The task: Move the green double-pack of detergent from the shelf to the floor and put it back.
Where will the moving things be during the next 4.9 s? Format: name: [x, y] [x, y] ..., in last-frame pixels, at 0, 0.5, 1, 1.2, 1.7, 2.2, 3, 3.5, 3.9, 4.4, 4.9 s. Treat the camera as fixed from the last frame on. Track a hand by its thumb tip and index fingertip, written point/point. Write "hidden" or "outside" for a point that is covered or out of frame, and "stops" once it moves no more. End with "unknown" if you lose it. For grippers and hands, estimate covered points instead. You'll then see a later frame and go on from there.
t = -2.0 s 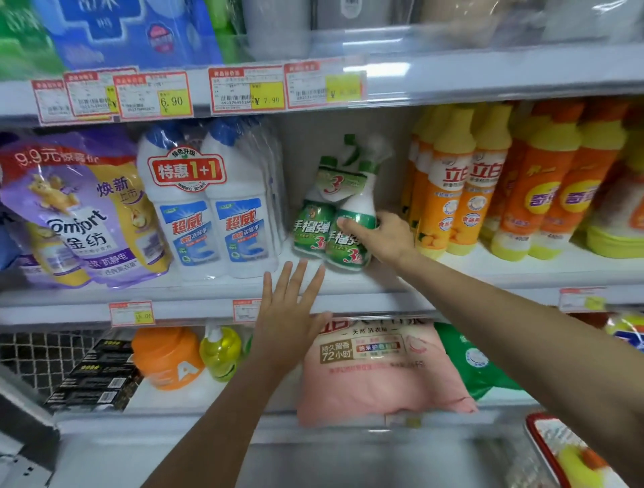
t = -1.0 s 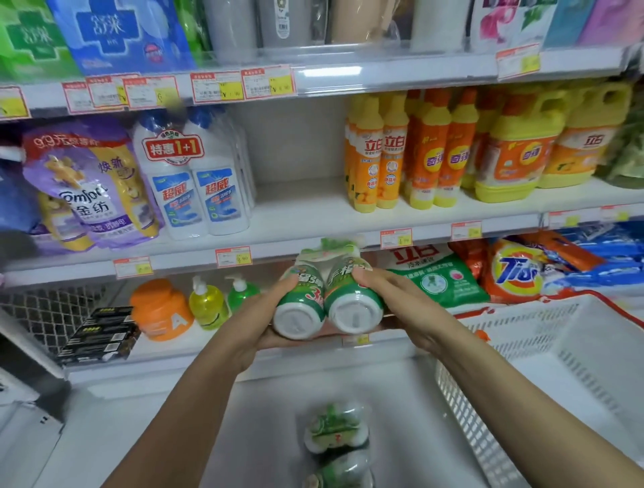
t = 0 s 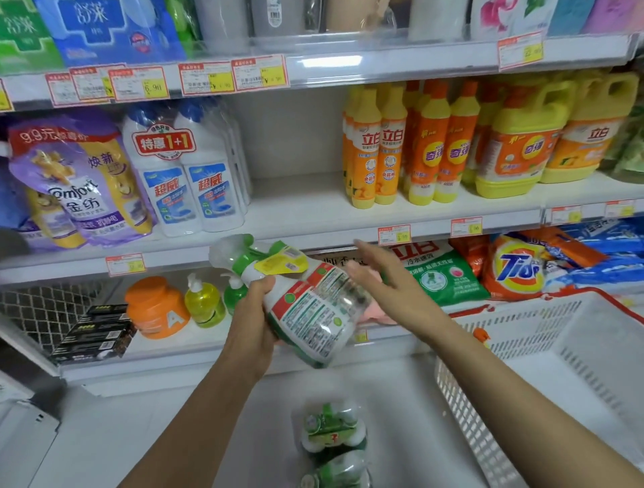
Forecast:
green double-pack of spray detergent: [300, 298] [301, 304] [303, 319] [308, 316] [306, 288] [296, 163] [292, 160] [292, 156] [293, 146] stops
green double-pack of spray detergent: [333, 430] [333, 430] [333, 430] [333, 430] [333, 430] [333, 430] [333, 430] [333, 430] [333, 430] [333, 415] [307, 261]
left hand: [274, 277]/[293, 280] [303, 292]/[295, 290] [312, 320]/[295, 297] [277, 298]/[262, 272] [289, 282]/[286, 276] [270, 170]/[262, 163] [289, 186]/[268, 159] [280, 192]/[279, 183] [315, 381]/[317, 364] [312, 423]/[304, 387] [300, 280]/[287, 251]
right hand: [339, 271]/[345, 244] [345, 281]/[350, 257] [306, 282]/[306, 259] [314, 272]/[305, 245] [314, 274]/[326, 245] [299, 160]/[313, 155] [301, 172]/[315, 154] [292, 180]/[308, 162] [330, 381]/[326, 365] [331, 389]/[329, 376] [321, 266]/[329, 214]

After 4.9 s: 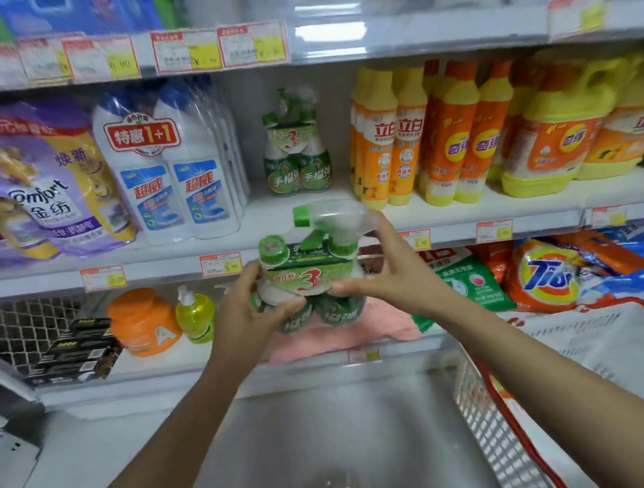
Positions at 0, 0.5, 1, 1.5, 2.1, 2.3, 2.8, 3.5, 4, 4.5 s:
green double-pack of spray detergent: [312, 274] [300, 180] [292, 166] [293, 163] [296, 145] [296, 145] [296, 145] [296, 145] hidden hidden
green double-pack of spray detergent: outside outside outside outside outside outside [340, 471] [294, 168] [299, 165] [299, 161]
left hand: [305, 302]/[288, 265] [293, 192]/[273, 163] [288, 169]/[265, 160] [299, 190]/[277, 175] [331, 467]/[327, 443] outside [322, 487]/[301, 412] [284, 193]/[261, 165] [293, 177]/[268, 164] [295, 190]/[263, 166]
right hand: [331, 285]/[339, 219] [317, 190]/[326, 165] [311, 165]/[321, 138] [310, 167]/[324, 142] [346, 438]/[341, 414] outside [347, 420]/[342, 405] [322, 183]/[329, 154] [315, 163]/[330, 136] [310, 191]/[326, 135]

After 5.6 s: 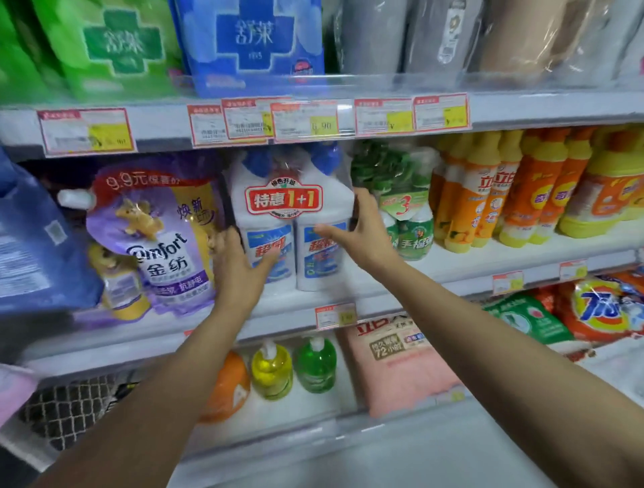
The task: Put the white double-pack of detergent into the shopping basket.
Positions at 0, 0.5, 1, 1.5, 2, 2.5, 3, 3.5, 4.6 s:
white double-pack of detergent with blue caps: [289, 219] [334, 216] [441, 401] [578, 470] outside outside outside outside outside
left hand: [277, 250]/[247, 233] [316, 252]/[286, 213] [437, 429]/[407, 364] outside/[543, 442] outside/[607, 467] outside outside outside outside
right hand: [316, 229]/[339, 200] [380, 227]/[412, 191] [465, 362]/[493, 344] [568, 397]/[578, 406] outside outside outside outside outside

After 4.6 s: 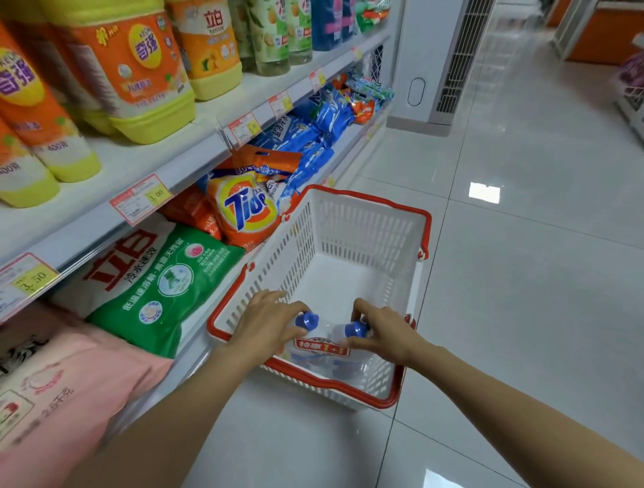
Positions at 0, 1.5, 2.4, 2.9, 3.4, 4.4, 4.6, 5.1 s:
white double-pack of detergent with blue caps: [327, 347] hidden [337, 361] stops
white double-pack of detergent with blue caps: hidden hidden hidden outside outside [295, 362] [335, 399] [356, 276]

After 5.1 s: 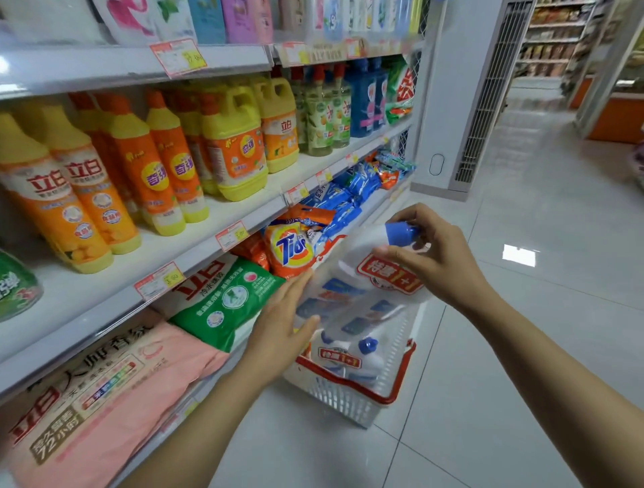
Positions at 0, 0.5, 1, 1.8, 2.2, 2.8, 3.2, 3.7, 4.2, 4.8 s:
white double-pack of detergent with blue caps: [364, 287] [377, 298] [361, 331] [363, 315] stops
white double-pack of detergent with blue caps: outside outside outside outside outside outside outside outside [135, 417] [154, 420]
left hand: [318, 312]/[310, 264] [326, 379]/[329, 348] [322, 383]/[328, 350] [111, 381]/[125, 359] outside outside outside outside [70, 438]/[90, 427] [115, 411]/[135, 397]
right hand: [373, 247]/[390, 230] [363, 270]/[364, 255] [346, 309]/[344, 301] [190, 295]/[185, 287] outside outside outside outside/[41, 320] [137, 464]/[171, 410] [222, 378]/[235, 354]

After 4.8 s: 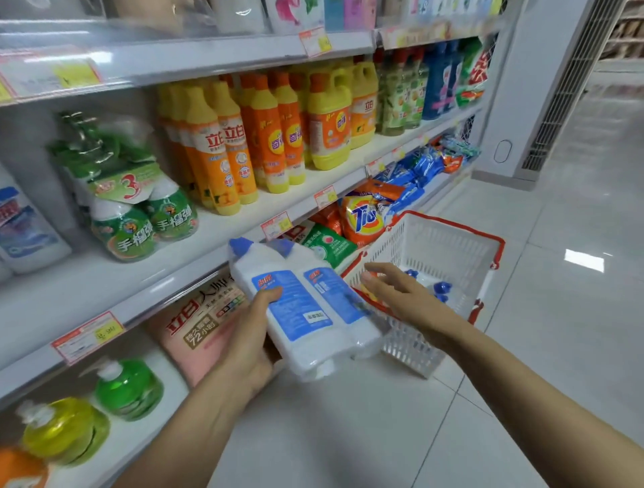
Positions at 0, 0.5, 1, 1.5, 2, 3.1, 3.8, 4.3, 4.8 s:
white double-pack of detergent with blue caps: [305, 304] [330, 315] [339, 320] [305, 349] [298, 412] [291, 418] stops
white double-pack of detergent with blue caps: [20, 221] [20, 221] [20, 221] [20, 221] hidden outside [7, 231] [37, 262] [277, 281]
left hand: [285, 291]/[292, 287] [302, 308]/[307, 300] [353, 343]/[327, 297] [269, 317]/[266, 287] [277, 414]/[270, 396] [8, 392]/outside outside outside [209, 291]/[219, 293]
right hand: [358, 276]/[356, 269] [361, 308]/[358, 313] [330, 257]/[348, 245] [321, 312]/[308, 292] [325, 393]/[316, 377] outside outside/[4, 226] outside [280, 248]/[278, 264]

